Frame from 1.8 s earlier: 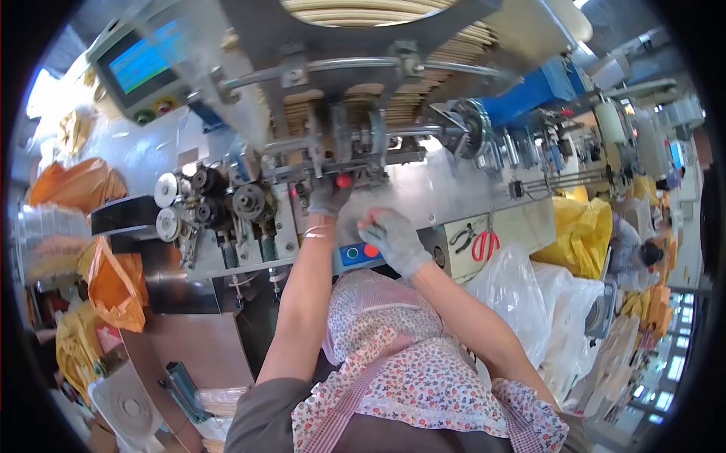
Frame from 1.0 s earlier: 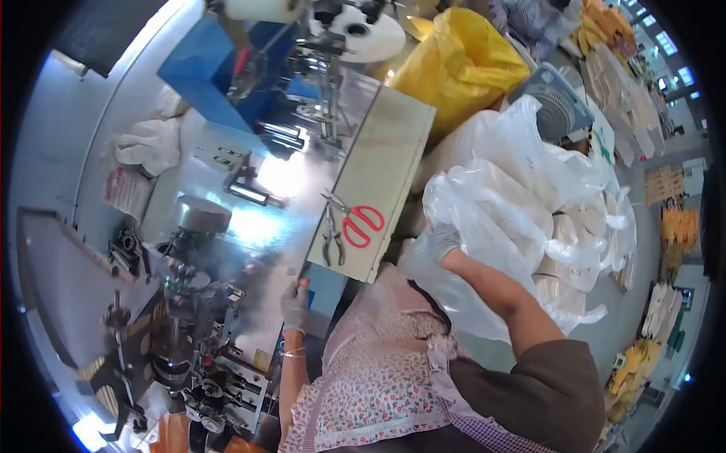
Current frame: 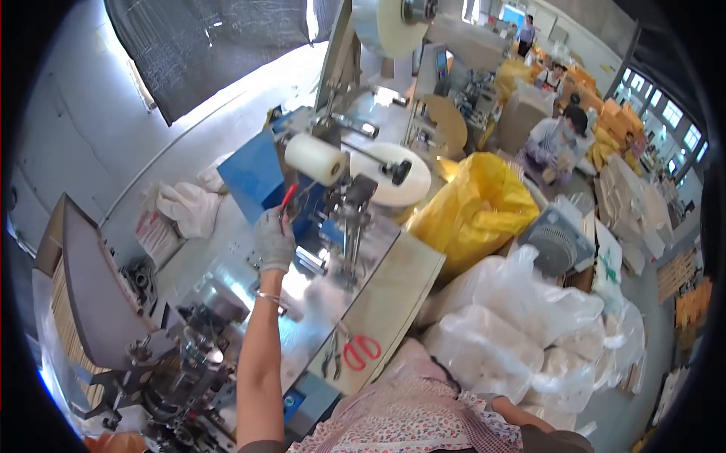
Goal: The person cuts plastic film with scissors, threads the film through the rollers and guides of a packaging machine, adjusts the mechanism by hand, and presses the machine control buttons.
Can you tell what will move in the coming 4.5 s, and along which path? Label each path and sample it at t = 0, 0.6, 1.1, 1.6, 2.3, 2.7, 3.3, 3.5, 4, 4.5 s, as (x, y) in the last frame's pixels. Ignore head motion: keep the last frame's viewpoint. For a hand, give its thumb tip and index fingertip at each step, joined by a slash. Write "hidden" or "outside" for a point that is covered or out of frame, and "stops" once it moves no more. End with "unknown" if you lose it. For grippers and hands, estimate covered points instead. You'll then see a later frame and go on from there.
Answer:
red-handled clamp lever: (288, 198) (257, 214) stops
clear plastic film length: hidden hidden hidden hidden (407, 245) (447, 230) (437, 238) (423, 235) (402, 218) (423, 238)
left hand: (286, 218)/(282, 213) (255, 201)/(258, 211) (263, 198)/(268, 206) (379, 345)/(381, 345) (389, 221)/(383, 231) (418, 222)/(416, 224) (452, 226)/(446, 236) (409, 228)/(402, 241) (418, 237)/(414, 241) (411, 233)/(405, 242)
right hand: (469, 394)/(471, 388) (430, 182)/(426, 183) (392, 189)/(389, 192) (357, 217)/(353, 202) (438, 265)/(433, 265) (486, 231)/(486, 234) (430, 244)/(425, 243) (475, 258)/(467, 262) (386, 196)/(384, 204) (458, 255)/(455, 261)

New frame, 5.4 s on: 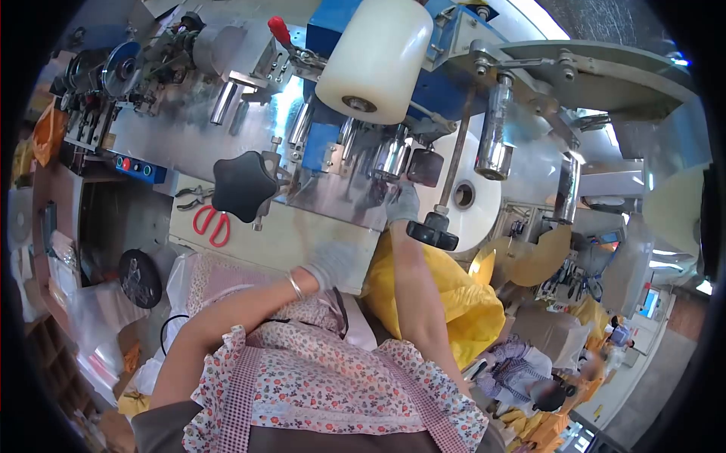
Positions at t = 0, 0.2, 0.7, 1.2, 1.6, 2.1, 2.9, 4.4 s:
clear plastic film length: (369, 232) (354, 203) (399, 289) (381, 259) (403, 251) (383, 286) (354, 258) (390, 284)
left hand: (353, 261)/(349, 258) (327, 221)/(324, 221) (399, 232)/(398, 230) (374, 295)/(372, 284) (372, 197)/(366, 194) (384, 239)/(380, 237) (387, 197)/(372, 183) (348, 310)/(352, 286)
right hand: (404, 175)/(401, 178) (401, 182)/(399, 185) (408, 383)/(397, 382) (405, 182)/(397, 182) (405, 264)/(402, 272) (403, 298)/(401, 292) (372, 294)/(371, 297) (313, 308)/(311, 297)

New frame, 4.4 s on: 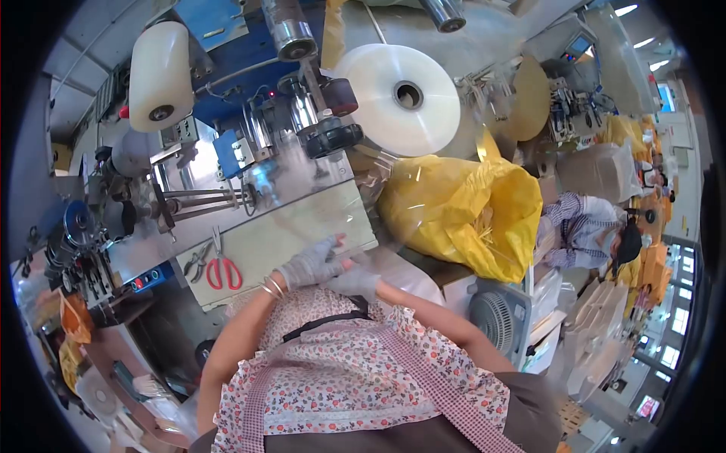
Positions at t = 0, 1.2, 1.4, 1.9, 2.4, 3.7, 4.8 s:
red-handled scissors: (222, 267) (229, 261) (269, 259) (326, 256) (409, 215) (301, 208) (301, 208)
clear plastic film length: (374, 215) hidden hidden (375, 180) (375, 176) (291, 285) (358, 265)
left hand: (346, 264)/(341, 240) (237, 271)/(221, 267) (266, 272)/(262, 265) (393, 226)/(384, 171) (380, 197)/(379, 198) (228, 244)/(237, 247) (312, 309)/(271, 241)
right hand: (321, 282)/(317, 275) (326, 249)/(332, 238) (306, 256)/(308, 248) (323, 257)/(324, 256) (421, 228)/(415, 218) (366, 294)/(361, 287) (378, 298)/(373, 273)

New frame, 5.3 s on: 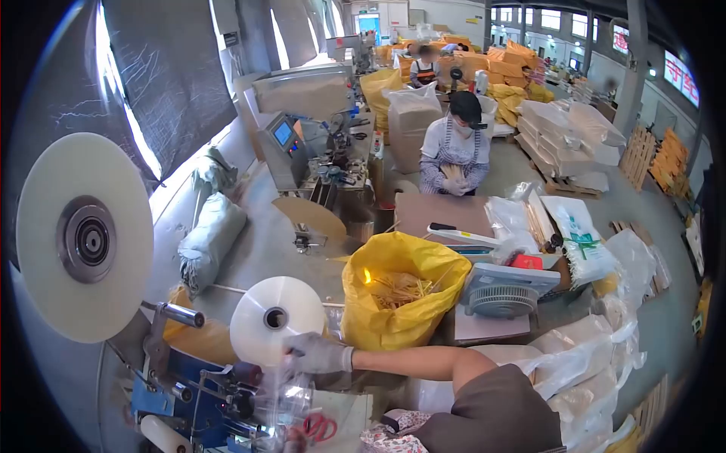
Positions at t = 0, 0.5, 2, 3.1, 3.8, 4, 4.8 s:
clear plastic film length: (284, 402) (288, 424) (286, 416) (313, 411) (331, 387) (347, 365) (395, 286)
left hand: (300, 436)/(298, 421) (296, 434)/(279, 425) (274, 428)/(265, 420) (295, 426)/(283, 416) (330, 399)/(315, 393) (354, 405)/(343, 390) (343, 443)/(337, 433)
right hand: (281, 372)/(277, 365) (320, 436)/(307, 430) (328, 439)/(321, 432) (312, 388)/(300, 387) (328, 380)/(320, 366) (340, 358)/(333, 347) (407, 292)/(411, 283)

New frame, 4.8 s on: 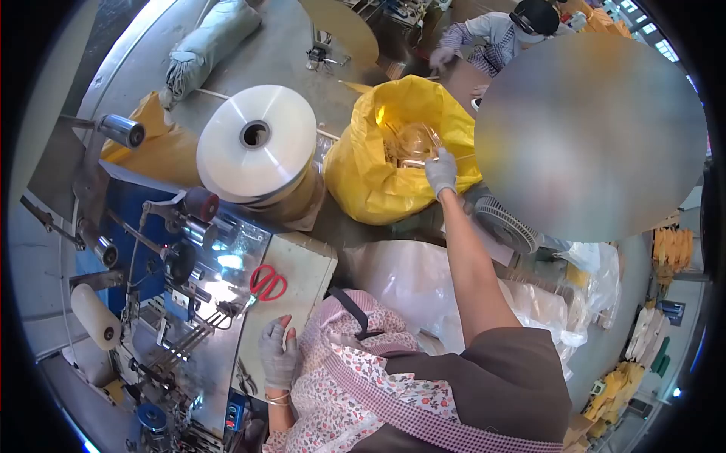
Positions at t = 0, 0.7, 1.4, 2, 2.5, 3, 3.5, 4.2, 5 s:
clear plastic film feed strip: hidden hidden hidden hidden (60, 133) (81, 135) (78, 174) (82, 219) (90, 215)
left hand: (293, 334)/(289, 320) (286, 356)/(280, 343) (184, 400)/(172, 380) (182, 393)/(167, 372) (52, 223)/(57, 209) (71, 108)/(81, 108) (46, 171)/(56, 176) (73, 276)/(83, 280) (69, 255)/(69, 255)
right hand: (428, 158)/(436, 150) (172, 19)/outside unknown

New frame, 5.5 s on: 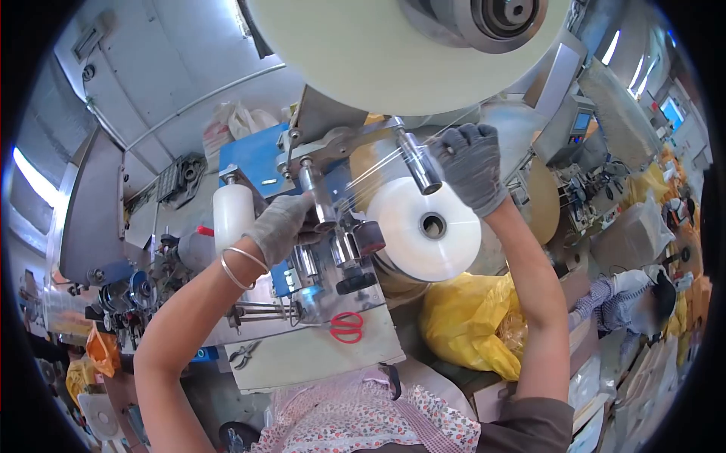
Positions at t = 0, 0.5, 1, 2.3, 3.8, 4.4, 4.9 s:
clear plastic film feed strip: (380, 170) (388, 180) (361, 182) (351, 195) (384, 246) (363, 266) hidden
left hand: (313, 190)/(321, 207) (311, 184)/(319, 192) (305, 181)/(314, 185) (301, 176)/(313, 183) (373, 248)/(375, 244) (355, 273)/(358, 267) (354, 267)/(357, 261)
right hand: (440, 149)/(437, 146) (513, 174)/(517, 159) (449, 168)/(497, 125) (427, 177)/(432, 171) (392, 241)/(400, 224) (352, 237)/(350, 245) (347, 216)/(345, 222)

